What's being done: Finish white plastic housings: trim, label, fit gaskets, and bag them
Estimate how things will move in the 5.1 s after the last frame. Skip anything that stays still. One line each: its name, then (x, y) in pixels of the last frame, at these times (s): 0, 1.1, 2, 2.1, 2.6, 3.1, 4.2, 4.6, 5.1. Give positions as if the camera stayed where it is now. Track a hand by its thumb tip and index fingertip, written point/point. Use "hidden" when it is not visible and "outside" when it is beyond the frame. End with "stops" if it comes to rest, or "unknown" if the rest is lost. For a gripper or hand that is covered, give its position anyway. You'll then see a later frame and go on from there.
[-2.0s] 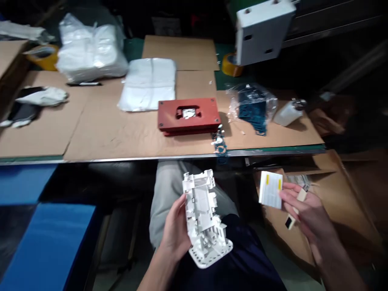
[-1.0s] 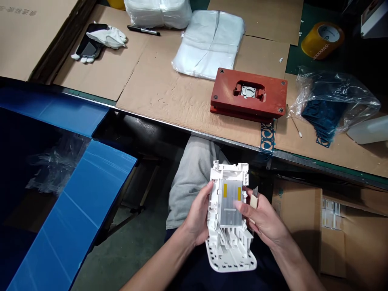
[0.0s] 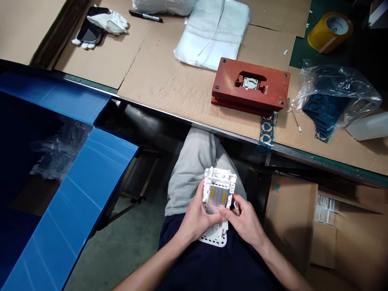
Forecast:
white plastic housing: (217, 206) (215, 211) (207, 186) (211, 188) (216, 193) (210, 176) stops
metal plate with yellow strips: (218, 200) (215, 205) (201, 174) (207, 175) (213, 178) hidden hidden hidden hidden
cream utility knife: (236, 208) (234, 211) (278, 156) (279, 157) (283, 157) (285, 191) (257, 197) (259, 195) (249, 196)
dark blue square gasket: (264, 150) (264, 150) (264, 150) (264, 150) (268, 148) (246, 174) (216, 182) stops
left hand: (229, 216)/(211, 178) (225, 218)/(212, 187) (212, 173)/(206, 165) (215, 174)/(208, 166) (223, 180)/(211, 166) (217, 180)/(209, 174) (211, 179)/(205, 175) stops
right hand: (220, 208)/(219, 194) (219, 211)/(218, 197) (271, 148)/(267, 146) (270, 149)/(266, 145) (274, 148)/(274, 145) (260, 175)/(268, 158) (229, 185)/(238, 166) (234, 183)/(239, 168) (228, 186)/(227, 190)

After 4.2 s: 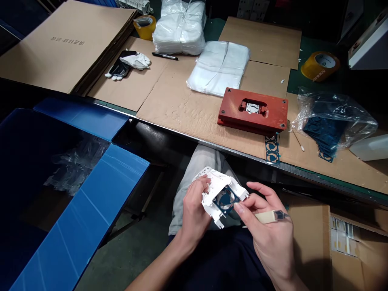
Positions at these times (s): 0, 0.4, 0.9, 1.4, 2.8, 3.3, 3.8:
white plastic housing: (219, 195) (219, 194) (220, 193) (221, 193) (298, 72) (269, 70) (258, 72)
cream utility knife: (267, 217) (268, 215) (258, 216) (259, 214) outside hidden hidden
left hand: (220, 197)/(214, 192) (219, 195)/(214, 188) (218, 195)/(214, 190) (219, 197)/(214, 194) (220, 166)/(217, 157) unknown
right hand: (239, 204)/(246, 184) (243, 202)/(247, 187) (237, 205)/(235, 209) (236, 204)/(235, 210) (351, 60)/(365, 25) (284, 76)/(278, 35) (269, 82)/(256, 47)

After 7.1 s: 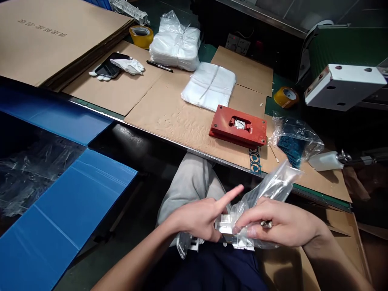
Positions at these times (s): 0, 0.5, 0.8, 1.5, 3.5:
white plastic housing: (215, 233) (214, 224) (215, 222) (218, 216) (203, 196)
cream utility knife: (266, 224) (263, 236) (266, 237) (249, 240) hidden
clear plastic bag: (267, 196) (250, 207) (249, 208) (231, 199) (201, 193)
left hand: (220, 236)/(241, 195) (220, 230)/(229, 189) (221, 226)/(227, 202) (215, 188)/(210, 180) (200, 193)/(201, 175)
right hand: (247, 237)/(234, 239) (262, 233)/(245, 243) (262, 230)/(250, 243) (232, 237)/(219, 217) (239, 209)/(230, 201)

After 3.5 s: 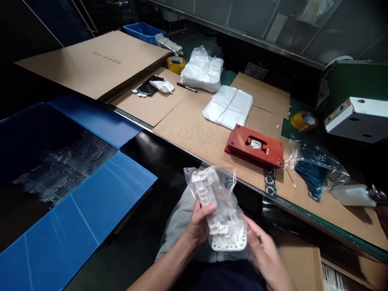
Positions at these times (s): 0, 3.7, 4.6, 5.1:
cream utility knife: hidden outside (262, 217) (265, 219)
white plastic housing: hidden (371, 74) (226, 223) (231, 227)
left hand: (216, 206)/(216, 188) (218, 179)/(218, 174) (232, 251)/(230, 204) (237, 272)/(230, 205)
right hand: (254, 231)/(243, 220) (375, 130)/(375, 104) (240, 224)/(238, 205) (244, 227)/(241, 205)

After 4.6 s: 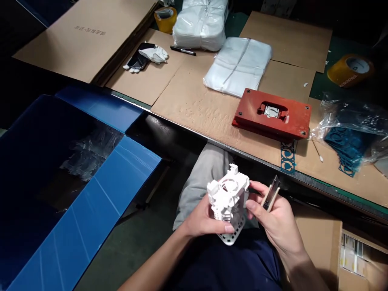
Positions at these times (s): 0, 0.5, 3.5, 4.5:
cream utility knife: (271, 196) (273, 199) (263, 197) (250, 196)
white plastic housing: (229, 202) (234, 206) (191, 181) (230, 204)
left hand: (233, 231)/(234, 183) (239, 248)/(233, 185) (170, 192)/(200, 169) (216, 175)/(245, 184)
right hand: (245, 203)/(244, 184) (249, 206)/(246, 184) (271, 207)/(263, 197) (245, 268)/(221, 237)

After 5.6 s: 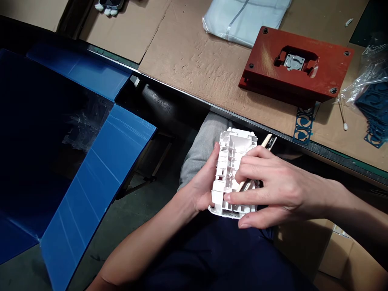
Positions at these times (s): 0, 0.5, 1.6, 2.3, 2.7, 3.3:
cream utility knife: (256, 163) (262, 146) (255, 172) (257, 175) (252, 178) (279, 150)
white plastic housing: (233, 174) (213, 152) (182, 136) (181, 134) (179, 135) (209, 149)
left hand: (220, 146)/(250, 159) (202, 147)/(222, 139) (208, 142)/(184, 113) (206, 140)/(187, 114) (203, 139)/(177, 112) (190, 129)/(211, 127)
right hand: (242, 227)/(226, 203) (263, 151)/(252, 133) (240, 175)/(248, 151) (243, 175)/(245, 157) (233, 182)/(243, 161) (271, 154)/(268, 137)

